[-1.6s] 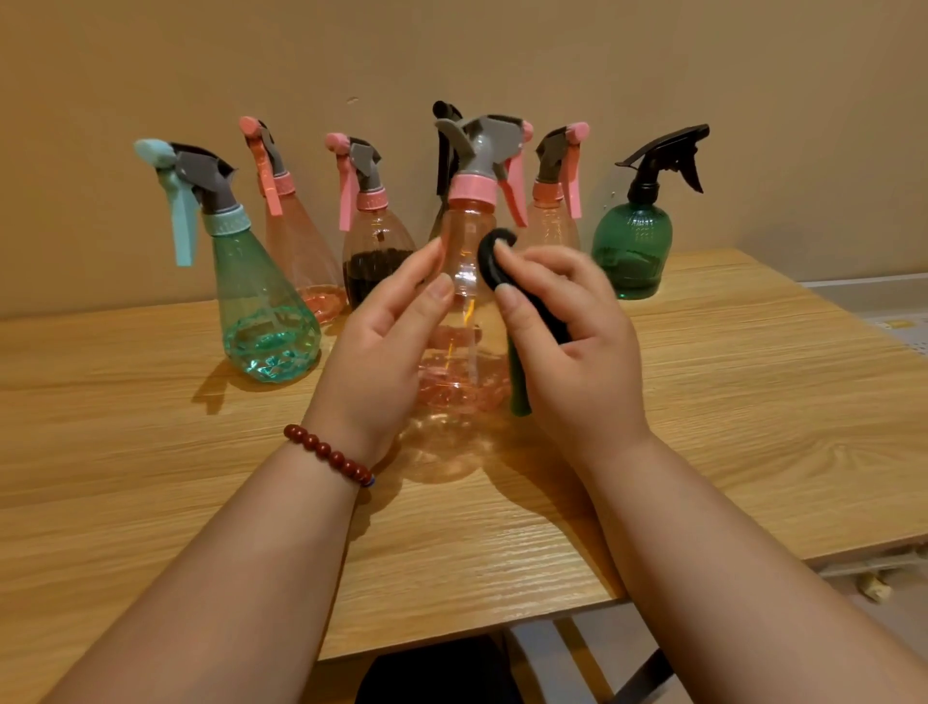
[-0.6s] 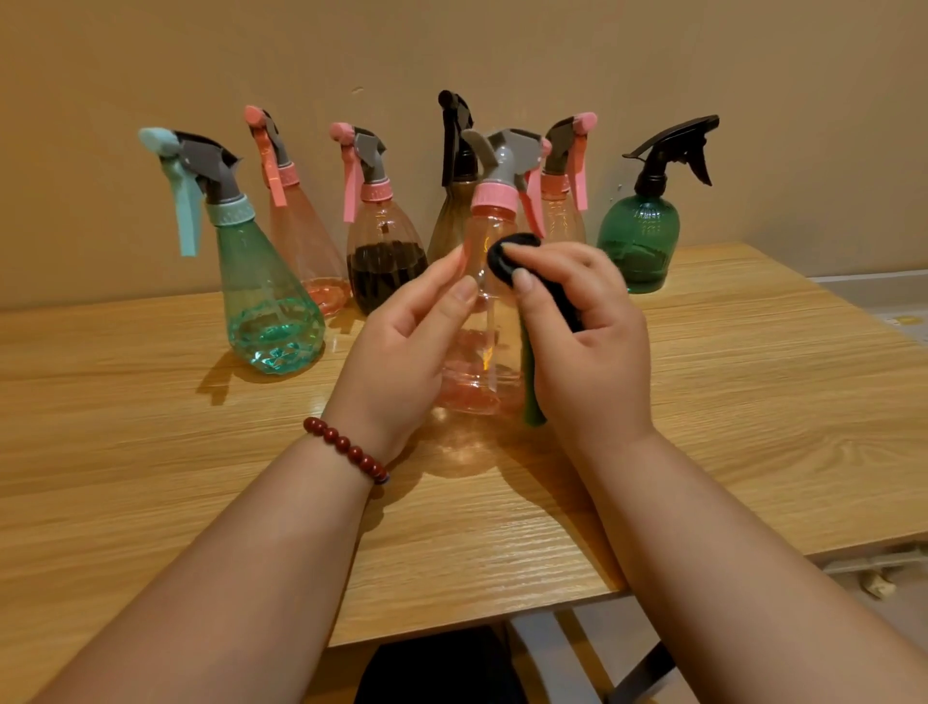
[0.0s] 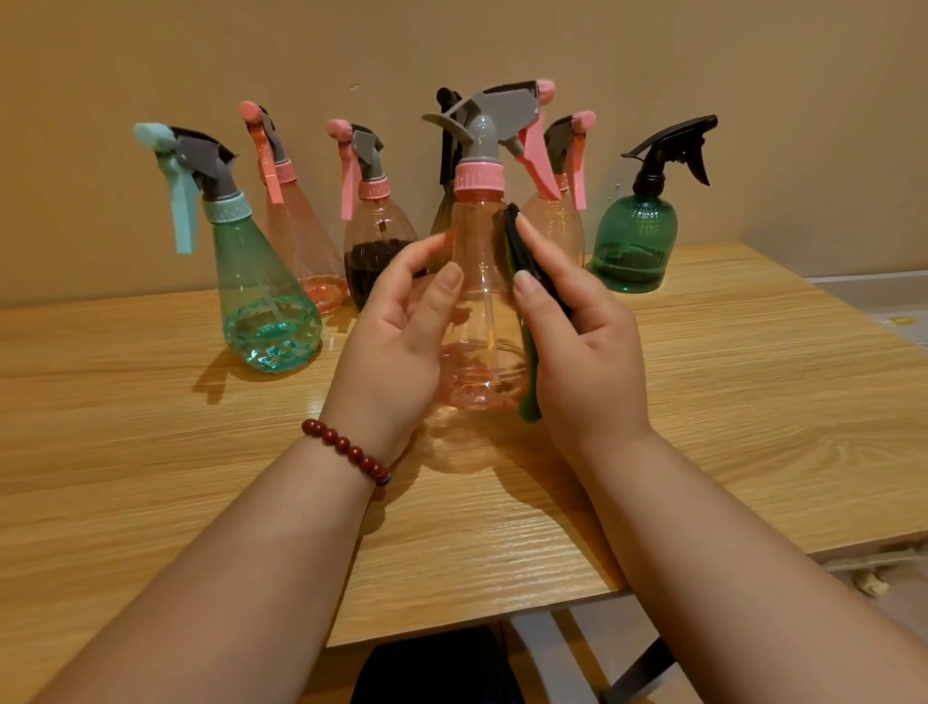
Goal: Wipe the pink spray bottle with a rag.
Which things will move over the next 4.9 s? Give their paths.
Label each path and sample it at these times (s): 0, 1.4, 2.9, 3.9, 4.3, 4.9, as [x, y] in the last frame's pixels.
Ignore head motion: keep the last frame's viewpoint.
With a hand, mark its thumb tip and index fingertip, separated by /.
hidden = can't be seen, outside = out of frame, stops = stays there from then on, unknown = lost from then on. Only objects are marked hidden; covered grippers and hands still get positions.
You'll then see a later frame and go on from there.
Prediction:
green rag with black trim: [528, 316] [535, 339] [539, 336] [519, 322] [532, 329] [536, 325]
left hand: [455, 267]/[464, 238] [455, 276]/[457, 223] [504, 298]/[510, 264] [484, 283]/[499, 260] [486, 283]/[502, 257] [499, 278]/[503, 262]
right hand: [519, 279]/[523, 215] [516, 291]/[506, 257] [532, 268]/[515, 233] [519, 277]/[509, 222] [532, 269]/[513, 229] [539, 265]/[514, 237]

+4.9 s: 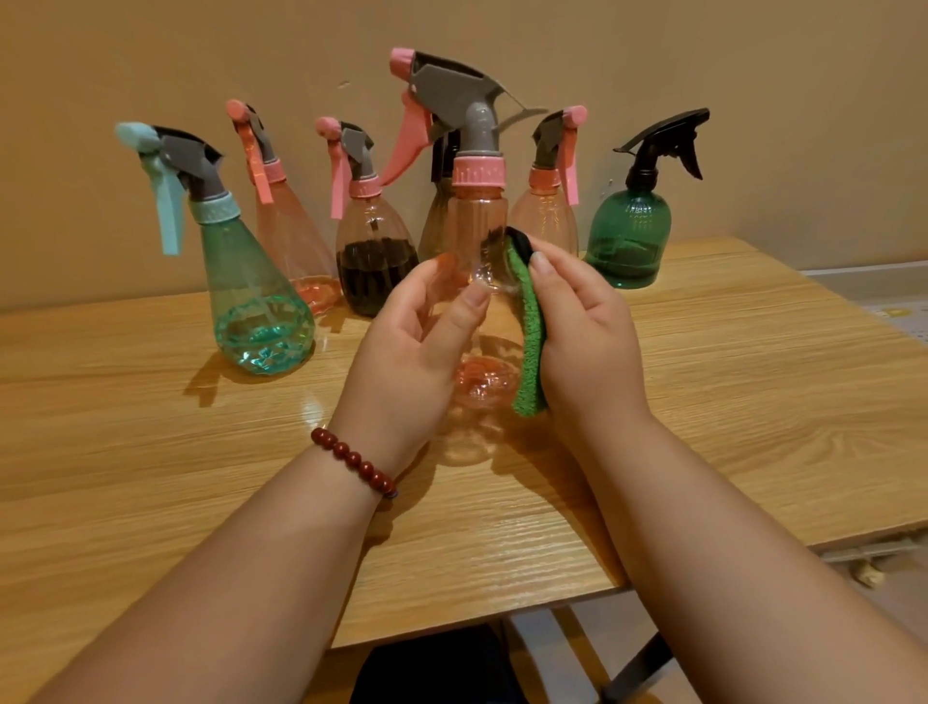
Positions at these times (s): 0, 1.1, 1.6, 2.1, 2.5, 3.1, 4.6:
pink spray bottle with long narrow neck: [478, 267] [444, 258] [425, 324] [420, 415] [452, 415] [462, 394] [463, 400]
green rag with black trim: [529, 322] [521, 296] [539, 336] [507, 418] [538, 406] [515, 423] [536, 436]
left hand: [490, 276]/[495, 260] [437, 262]/[397, 190] [422, 307]/[444, 251] [422, 376]/[436, 348] [457, 359]/[467, 325] [449, 351]/[467, 314] [449, 351]/[466, 320]
right hand: [531, 262]/[505, 234] [458, 282]/[489, 211] [477, 343]/[490, 274] [483, 338]/[455, 313] [525, 335]/[511, 294] [505, 367]/[489, 308] [519, 342]/[512, 326]

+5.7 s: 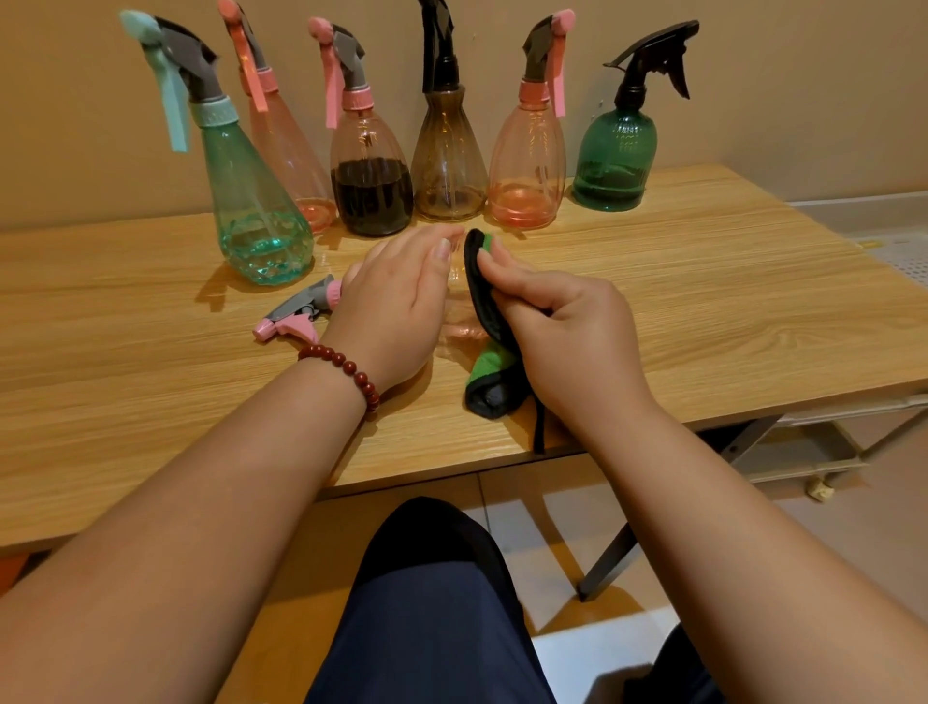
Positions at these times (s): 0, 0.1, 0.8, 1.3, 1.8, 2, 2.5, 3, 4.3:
pink spray bottle with long narrow neck: [450, 295] [450, 295] [451, 295] [450, 295] [448, 294] [449, 295] [450, 294] [448, 292] [375, 183]
green rag with black trim: [496, 337] [497, 347] [499, 358] [502, 357] [506, 349] [507, 340] [501, 332] [505, 354] [490, 311]
left hand: [438, 240]/[455, 225] [440, 239]/[457, 226] [438, 240]/[452, 226] [437, 242]/[451, 226] [437, 240]/[451, 225] [437, 242]/[454, 224] [436, 240]/[452, 224] [431, 242]/[454, 218] [436, 224]/[384, 196]
right hand: [500, 299]/[476, 253] [504, 316]/[479, 278] [499, 308]/[478, 276] [513, 301]/[490, 274] [508, 295]/[493, 269] [509, 284]/[497, 256] [508, 269]/[493, 232] [449, 318]/[485, 212] [418, 309]/[476, 188]

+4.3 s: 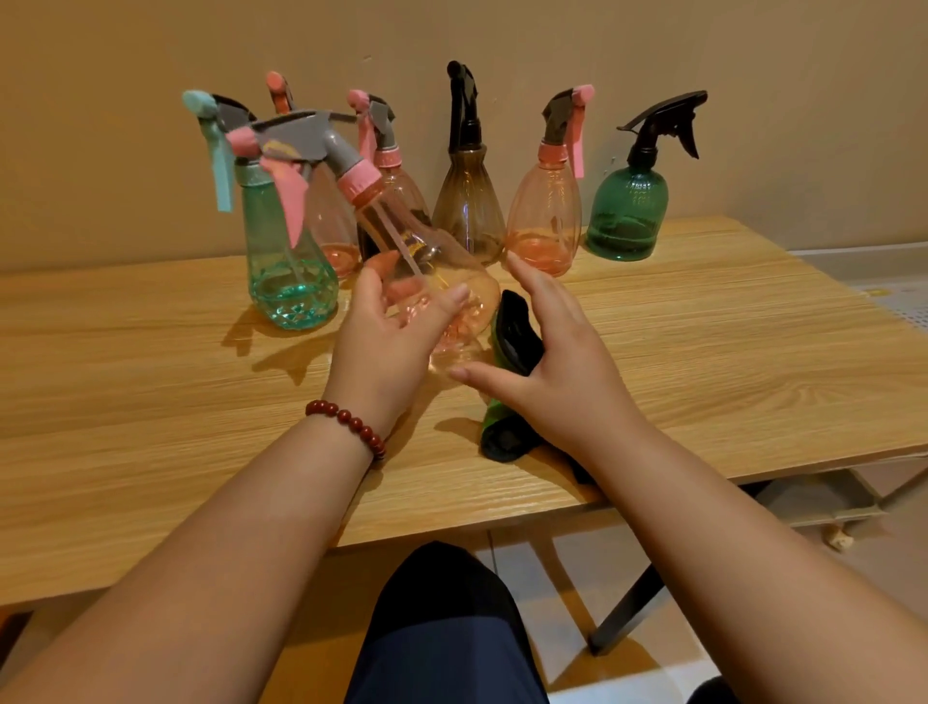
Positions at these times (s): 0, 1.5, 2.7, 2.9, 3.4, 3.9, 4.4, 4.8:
pink spray bottle with long narrow neck: [407, 242] [643, 221] [640, 218] [642, 216] [644, 210] [639, 204] stops
green rag with black trim: [513, 363] [527, 395] stops
left hand: [465, 282]/[413, 252] [544, 267]/[538, 258] [549, 280]/[543, 273] [544, 291]/[536, 280] [549, 298]/[537, 283] [552, 299]/[537, 282] [550, 299]/[536, 283] [545, 289]/[529, 275]
right hand: [448, 365]/[503, 249] [593, 264]/[656, 245] [600, 258]/[661, 212] [597, 263]/[657, 224] [605, 255]/[671, 224] [597, 245]/[674, 218] [603, 247]/[669, 227] [601, 234]/[638, 228]

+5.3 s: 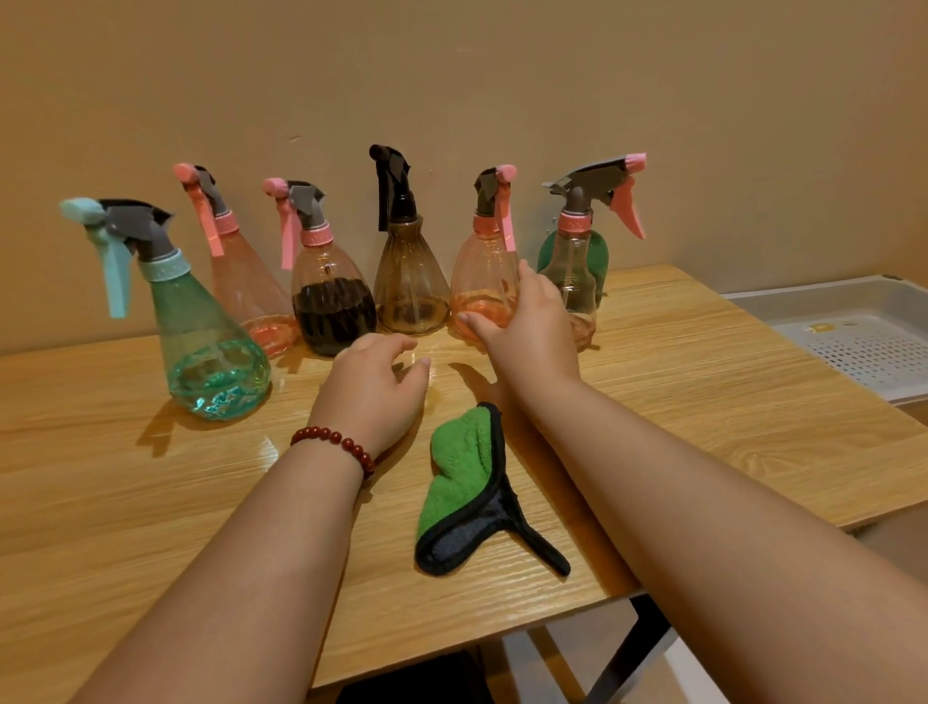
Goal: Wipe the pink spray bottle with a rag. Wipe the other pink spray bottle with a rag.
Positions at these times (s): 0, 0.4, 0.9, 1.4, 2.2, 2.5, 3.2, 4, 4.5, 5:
pink spray bottle with long narrow neck: [570, 266] [570, 266] [580, 264] [612, 263] stops
pink spray bottle with rounded body: [486, 263] [486, 263] [486, 263] [486, 263] [486, 263] [486, 263] [469, 285] [420, 306] [409, 300] [414, 284]
green rag with black trim: [467, 486] [467, 486] [467, 486] [467, 486] [467, 486] [467, 486] [467, 486] [463, 490] [506, 345] [466, 330]
left hand: [425, 353]/[414, 335] [431, 365]/[414, 342] [437, 364]/[418, 344] [439, 364]/[418, 343] [440, 366]/[419, 345] [438, 364]/[417, 343] [448, 337]/[416, 298] [445, 368]/[392, 274] [437, 358]/[391, 266] [415, 292]/[399, 248]
right hand: [462, 304]/[525, 249] [455, 296]/[527, 244] [544, 294]/[586, 304] [570, 304]/[627, 280] [514, 295]/[561, 280] [475, 288]/[546, 251] [445, 325]/[495, 285] [434, 393]/[458, 393] [511, 319]/[498, 294] [464, 300]/[451, 268]

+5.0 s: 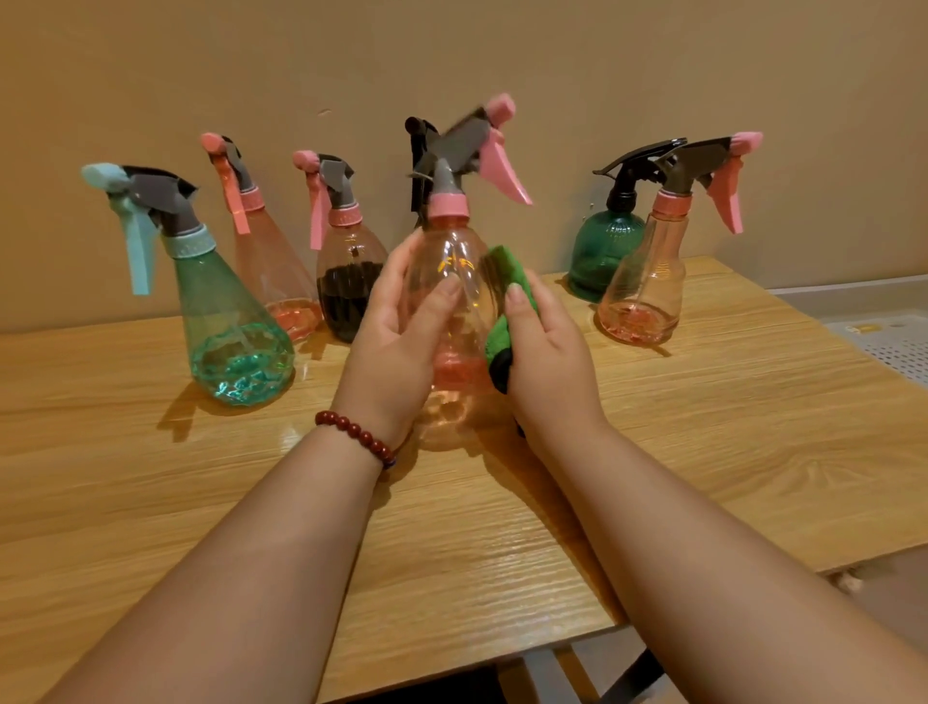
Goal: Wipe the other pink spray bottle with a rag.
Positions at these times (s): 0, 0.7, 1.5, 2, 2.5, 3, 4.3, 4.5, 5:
pink spray bottle with rounded body: [451, 269] [479, 283] [455, 269] [469, 273] [464, 268] [470, 269] [486, 284] [449, 265] [470, 272]
green rag with black trim: [505, 319] [514, 314] [500, 330] [511, 329] [510, 327] [516, 326] [522, 329] [486, 332] [508, 331]
left hand: [455, 276]/[437, 229] [486, 290]/[467, 241] [472, 276]/[438, 227] [484, 280]/[447, 230] [487, 280]/[450, 255] [466, 268]/[453, 266] [491, 295]/[490, 277] [451, 267]/[451, 262] [466, 278]/[460, 267]
right hand: [506, 286]/[492, 252] [518, 283]/[515, 223] [504, 292]/[499, 236] [521, 292]/[516, 245] [517, 293]/[510, 237] [525, 286]/[519, 228] [526, 285]/[515, 228] [491, 305]/[479, 244] [510, 293]/[501, 233]

